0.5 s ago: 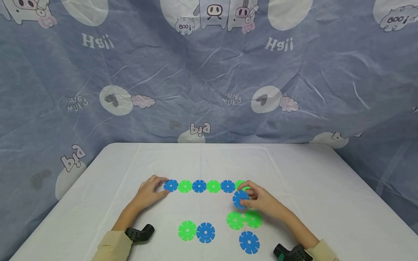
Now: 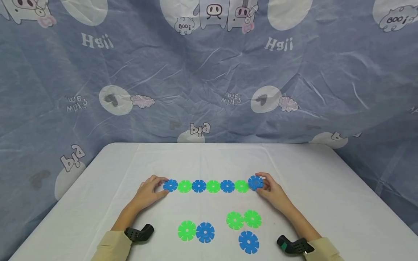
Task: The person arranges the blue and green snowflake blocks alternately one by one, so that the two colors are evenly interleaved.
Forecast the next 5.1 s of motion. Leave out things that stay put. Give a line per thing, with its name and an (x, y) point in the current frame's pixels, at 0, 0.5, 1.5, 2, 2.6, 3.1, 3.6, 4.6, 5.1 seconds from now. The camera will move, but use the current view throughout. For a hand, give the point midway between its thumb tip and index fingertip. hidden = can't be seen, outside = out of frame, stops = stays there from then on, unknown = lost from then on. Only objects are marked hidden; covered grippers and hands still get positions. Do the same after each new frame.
green snowflake block: (235, 220) (235, 220) (235, 220) (235, 220) (235, 220) (237, 217) (244, 207) (273, 186) (271, 188)
right hand: (261, 182) (261, 185) (256, 189) (237, 216) (237, 220) (239, 216) (248, 203) (279, 183) (276, 185)

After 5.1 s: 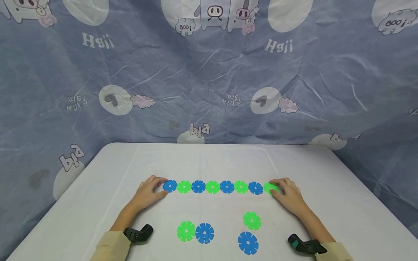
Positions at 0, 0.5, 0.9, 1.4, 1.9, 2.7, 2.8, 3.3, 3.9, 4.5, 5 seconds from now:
blue snowflake block: (204, 233) (204, 233) (204, 233) (204, 233) (204, 233) (204, 233) (204, 233) (208, 233) (228, 211) (269, 187) (286, 185)
right hand: (275, 186) (274, 186) (273, 185) (244, 193) (216, 220) (205, 232) (205, 232) (209, 232) (231, 208) (273, 184) (290, 182)

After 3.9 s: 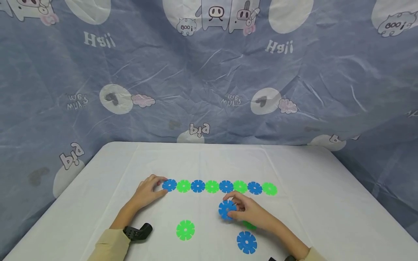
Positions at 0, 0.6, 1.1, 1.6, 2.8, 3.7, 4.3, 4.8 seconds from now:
blue snowflake block: (228, 210) (269, 187) (285, 185) (285, 188) hidden (284, 189) stops
green snowflake block: (250, 225) (250, 225) (250, 225) (250, 225) (250, 225) (250, 225) (251, 220) (252, 215)
right hand: (230, 207) (272, 184) (289, 182) (290, 186) (273, 193) (249, 217) (252, 222) (252, 214)

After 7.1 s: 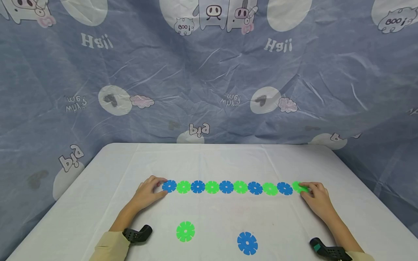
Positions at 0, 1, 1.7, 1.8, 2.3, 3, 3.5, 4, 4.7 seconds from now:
blue snowflake block: (248, 243) (248, 243) (248, 243) (247, 243) (247, 243) (247, 235) (261, 217) (281, 194) (309, 182)
right hand: (307, 189) (271, 193) (253, 239) (254, 241) (253, 241) (255, 233) (265, 212) (284, 188) (317, 179)

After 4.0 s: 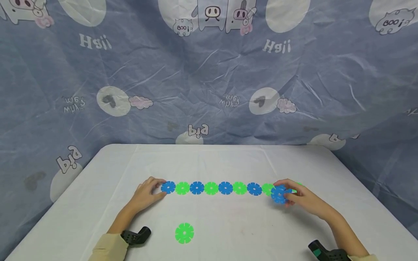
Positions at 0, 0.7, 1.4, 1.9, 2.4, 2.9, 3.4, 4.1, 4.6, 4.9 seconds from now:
blue snowflake block: (280, 194) (308, 183) (314, 184) stops
right hand: (284, 189) (316, 179) (323, 185) (321, 188) (319, 188) (318, 187) (287, 180) (229, 222) (204, 223) (193, 228)

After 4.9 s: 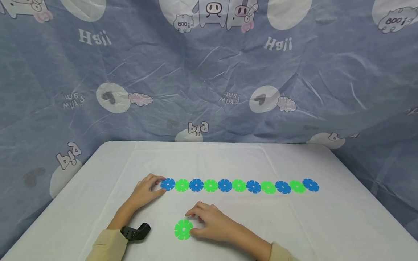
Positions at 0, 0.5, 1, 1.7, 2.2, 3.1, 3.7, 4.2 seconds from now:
green snowflake block: (184, 230) (184, 230) (183, 228) (185, 229) (224, 206) (307, 174) (328, 180) (327, 183)
right hand: (192, 226) (188, 230) (188, 230) (189, 225) (228, 200) (315, 169) (340, 180) (335, 184)

